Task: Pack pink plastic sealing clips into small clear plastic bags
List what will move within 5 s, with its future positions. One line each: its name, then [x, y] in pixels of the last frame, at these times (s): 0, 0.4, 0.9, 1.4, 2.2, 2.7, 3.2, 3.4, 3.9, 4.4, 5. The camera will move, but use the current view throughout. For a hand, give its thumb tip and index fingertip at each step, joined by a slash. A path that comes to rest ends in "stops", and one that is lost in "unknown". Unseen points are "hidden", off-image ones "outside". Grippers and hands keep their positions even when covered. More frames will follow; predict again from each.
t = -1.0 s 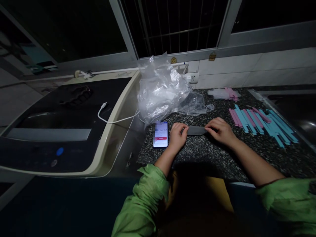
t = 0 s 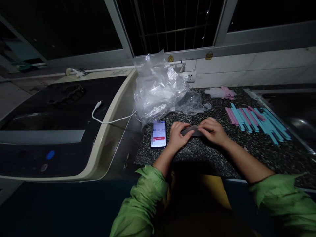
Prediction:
small clear plastic bag: [194, 132] [197, 134] [197, 138] [197, 133] [200, 131] [192, 129] [187, 129] [187, 129] [187, 131] [189, 133] [189, 135]
pink plastic sealing clip: [258, 114] [258, 114] [258, 114] [258, 114] [258, 114] [258, 114] [258, 114] [258, 113] [258, 112] [251, 106] [201, 115]
left hand: [193, 129]/[191, 128] [192, 129]/[191, 132] [191, 127]/[188, 132] [196, 131]/[194, 133] [201, 138]/[195, 139] [190, 127]/[189, 127] [187, 125]/[185, 127] [186, 124]/[185, 127] [188, 126]/[185, 129] [190, 128]/[187, 130] [190, 129]/[189, 129]
right hand: [198, 128]/[197, 131] [199, 126]/[199, 129] [200, 125]/[201, 127] [204, 122]/[204, 124] [203, 122]/[204, 125] [192, 137]/[192, 136] [216, 110]/[215, 111] [240, 106]/[240, 107] [255, 117]/[262, 119] [253, 110]/[257, 112] [208, 118]/[209, 119]

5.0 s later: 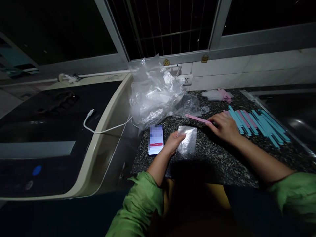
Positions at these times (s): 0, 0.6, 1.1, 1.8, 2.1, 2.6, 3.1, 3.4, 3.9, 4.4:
small clear plastic bag: [187, 140] [186, 143] [186, 142] [186, 142] [186, 142] [187, 143] [187, 143] [182, 142] [178, 139] [179, 140]
pink plastic sealing clip: [199, 120] [190, 129] [191, 132] [189, 133] [190, 133] [191, 133] [190, 133] [184, 131] [175, 130] [177, 130]
left hand: [188, 135]/[187, 134] [188, 135]/[186, 134] [187, 132]/[187, 133] [190, 133]/[189, 135] [190, 137]/[188, 133] [186, 129]/[186, 134] [185, 128]/[185, 134] [178, 126]/[180, 133] [173, 125]/[175, 131] [173, 124]/[176, 130]
right hand: [206, 123]/[207, 123] [198, 133]/[199, 131] [198, 135]/[199, 133] [191, 136]/[191, 134] [193, 135]/[192, 134] [194, 136]/[191, 134] [193, 135]/[191, 134] [187, 133]/[185, 132] [182, 131]/[180, 130] [183, 131]/[181, 130]

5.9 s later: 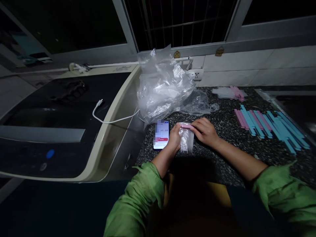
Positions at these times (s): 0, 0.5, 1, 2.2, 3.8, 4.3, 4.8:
pink plastic sealing clip: [188, 126] [187, 125] [188, 125] [192, 124] [201, 125] [207, 125] [208, 124]
right hand: [191, 128]/[188, 126] [191, 127]/[188, 126] [192, 127]/[189, 125] [195, 125]/[193, 124] [205, 120]/[205, 118] [211, 120]/[213, 119] [215, 120]/[217, 120]

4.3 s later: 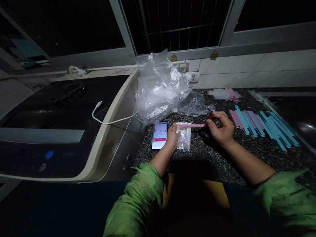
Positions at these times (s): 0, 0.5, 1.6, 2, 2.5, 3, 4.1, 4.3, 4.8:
pink plastic sealing clip: [202, 124] [203, 124] [205, 122] [205, 122] [206, 123] [204, 124] [204, 127] [205, 127] [211, 121]
right hand: [207, 120]/[208, 119] [210, 120]/[211, 120] [218, 118]/[216, 118] [219, 118]/[217, 118] [218, 120]/[217, 120] [211, 124]/[211, 120] [202, 128]/[202, 127] [203, 127]/[203, 127] [208, 122]/[207, 121]

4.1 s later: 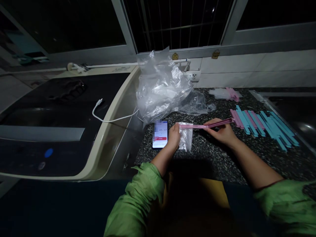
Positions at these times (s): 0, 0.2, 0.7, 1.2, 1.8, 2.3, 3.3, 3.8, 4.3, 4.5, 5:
small clear plastic bag: [185, 136] [186, 135] [187, 133] [191, 133] [189, 133] stops
pink plastic sealing clip: [205, 126] [206, 126] [212, 120] [204, 127] [204, 126] [203, 127] stops
left hand: [178, 120]/[182, 128] [182, 120]/[184, 125] [190, 127]/[186, 124] [193, 128]/[187, 120] [190, 127]/[185, 119] [190, 125]/[189, 127] [185, 124]/[185, 128] [187, 124]/[187, 128] [185, 123]/[185, 127] [186, 123]/[185, 128] [188, 124]/[187, 130]
right hand: [203, 127]/[203, 126] [204, 126]/[204, 126] [209, 121]/[208, 120] [201, 126]/[201, 126] [201, 126]/[201, 125] [199, 128]/[200, 127] [197, 128]/[198, 128] [198, 129]/[198, 128] [204, 126]/[203, 123] stops

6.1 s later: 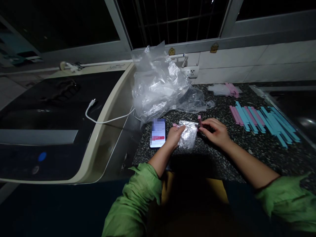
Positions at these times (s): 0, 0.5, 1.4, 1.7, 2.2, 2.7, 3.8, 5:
pink plastic sealing clip: [199, 126] [196, 125] [192, 126] [193, 126] [193, 126] [191, 127] [190, 129] [189, 129]
left hand: [188, 124]/[187, 130] [190, 125]/[188, 130] [190, 126]/[188, 130] [191, 126]/[189, 131] [190, 131]/[189, 132] [190, 131]/[188, 132] [191, 132]/[188, 134] [190, 126]/[186, 130]
right hand: [199, 128]/[199, 125] [197, 129]/[197, 127] [195, 131]/[194, 129] [195, 131]/[194, 129] [194, 131]/[194, 129] [194, 132]/[193, 130] [193, 133]/[193, 131] [192, 134]/[193, 132]

